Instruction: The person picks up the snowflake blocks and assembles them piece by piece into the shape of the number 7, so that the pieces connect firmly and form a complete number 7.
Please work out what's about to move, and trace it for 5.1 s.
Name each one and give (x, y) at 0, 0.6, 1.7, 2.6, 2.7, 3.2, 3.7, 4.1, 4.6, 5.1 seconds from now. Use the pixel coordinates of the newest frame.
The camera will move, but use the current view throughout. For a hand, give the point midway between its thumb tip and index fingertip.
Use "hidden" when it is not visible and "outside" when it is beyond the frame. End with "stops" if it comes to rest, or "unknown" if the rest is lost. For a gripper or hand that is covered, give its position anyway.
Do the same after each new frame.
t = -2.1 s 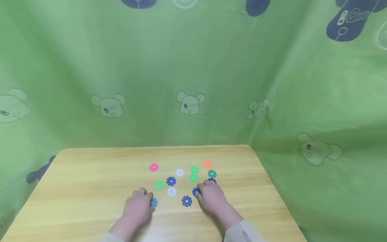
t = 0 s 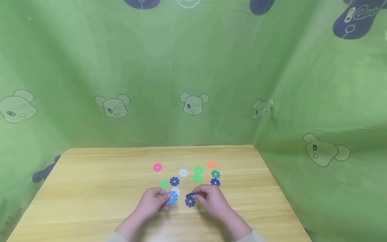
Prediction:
light blue snowflake block: (172, 198) (176, 200) (177, 199) (182, 203) (183, 204) (181, 199) (183, 200) (185, 201) (184, 202) (182, 199)
dark blue snowflake block: (194, 194) (188, 198) (187, 199) (193, 204) (199, 195) (195, 197) stops

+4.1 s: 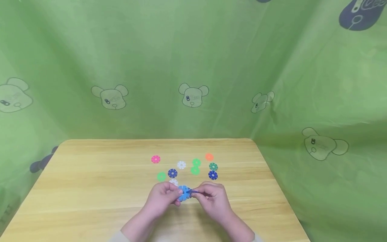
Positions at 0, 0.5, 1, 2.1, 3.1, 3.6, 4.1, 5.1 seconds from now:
light blue snowflake block: (183, 194) (182, 194) (180, 192) (164, 186) (163, 186) (163, 186) (163, 186) hidden
dark blue snowflake block: (192, 192) (191, 192) (190, 190) (175, 185) stops
slate blue snowflake block: (188, 194) (188, 194) (188, 194) (188, 194) (189, 193) (190, 192) (189, 185) (189, 186)
left hand: (191, 191) (191, 191) (196, 189) (185, 183) (183, 184) (183, 183) (184, 184) (188, 186)
right hand: (201, 192) (199, 193) (198, 192) (199, 188) (197, 192) (199, 189) (200, 182) (199, 183)

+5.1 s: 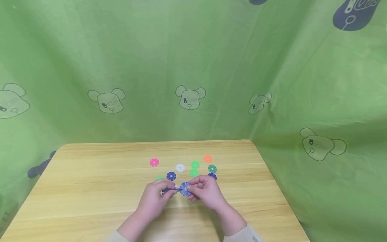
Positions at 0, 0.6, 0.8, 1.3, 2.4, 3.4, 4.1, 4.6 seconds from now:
brown snowflake block: (211, 193) (211, 193) (211, 193) (211, 193) (211, 193) (211, 193) (210, 193) (205, 189)
right hand: (197, 185) (197, 187) (197, 189) (196, 189) (219, 179) (219, 191) (219, 191) (214, 185)

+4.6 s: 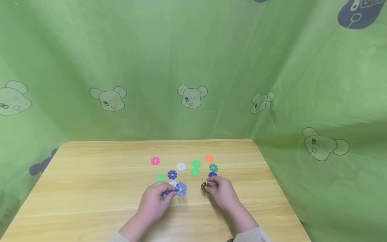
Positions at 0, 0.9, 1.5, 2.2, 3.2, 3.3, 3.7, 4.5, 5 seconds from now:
slate blue snowflake block: (181, 189) (183, 191) (183, 191) (184, 193) (184, 197) (182, 196) (180, 196) stops
brown snowflake block: (206, 188) (196, 187) (193, 189) (192, 191) (192, 194) (191, 194) (190, 192) stops
left hand: (186, 191) (187, 191) (188, 191) (190, 191) (192, 197) (191, 196) (189, 195) stops
right hand: (216, 184) (207, 185) (205, 188) (203, 191) (208, 190) (213, 186) (228, 174) (224, 174) (221, 174)

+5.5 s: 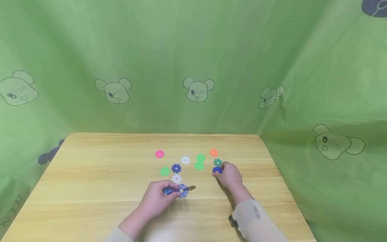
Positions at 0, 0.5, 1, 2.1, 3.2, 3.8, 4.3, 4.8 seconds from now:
dark blue snowflake block: (217, 171) (214, 177) (206, 179) (200, 187) (197, 190) stops
right hand: (226, 170) (224, 174) (217, 175) (210, 181) (207, 184) stops

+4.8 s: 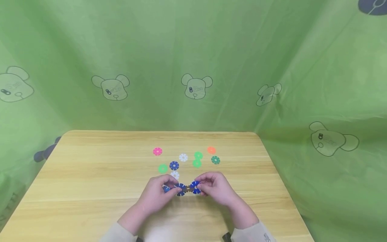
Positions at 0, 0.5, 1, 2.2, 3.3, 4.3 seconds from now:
light blue snowflake block: (166, 189) (168, 213) (171, 225) (164, 230) (166, 228) (165, 226)
dark blue snowflake block: (173, 188) (174, 207) (176, 218) (168, 220) (169, 217) (168, 215)
slate blue snowflake block: (180, 190) (182, 201) (181, 210) (171, 209) stops
brown snowflake block: (188, 189) (188, 196) (187, 202) (175, 200) (174, 199) (173, 196)
dark blue snowflake block: (196, 188) (195, 190) (192, 195) (178, 191) (177, 190) (176, 188)
left hand: (189, 185) (195, 189) (198, 195) (186, 187) (186, 185) (185, 183)
right hand: (207, 183) (205, 184) (200, 187) (222, 164) (224, 156) (226, 158)

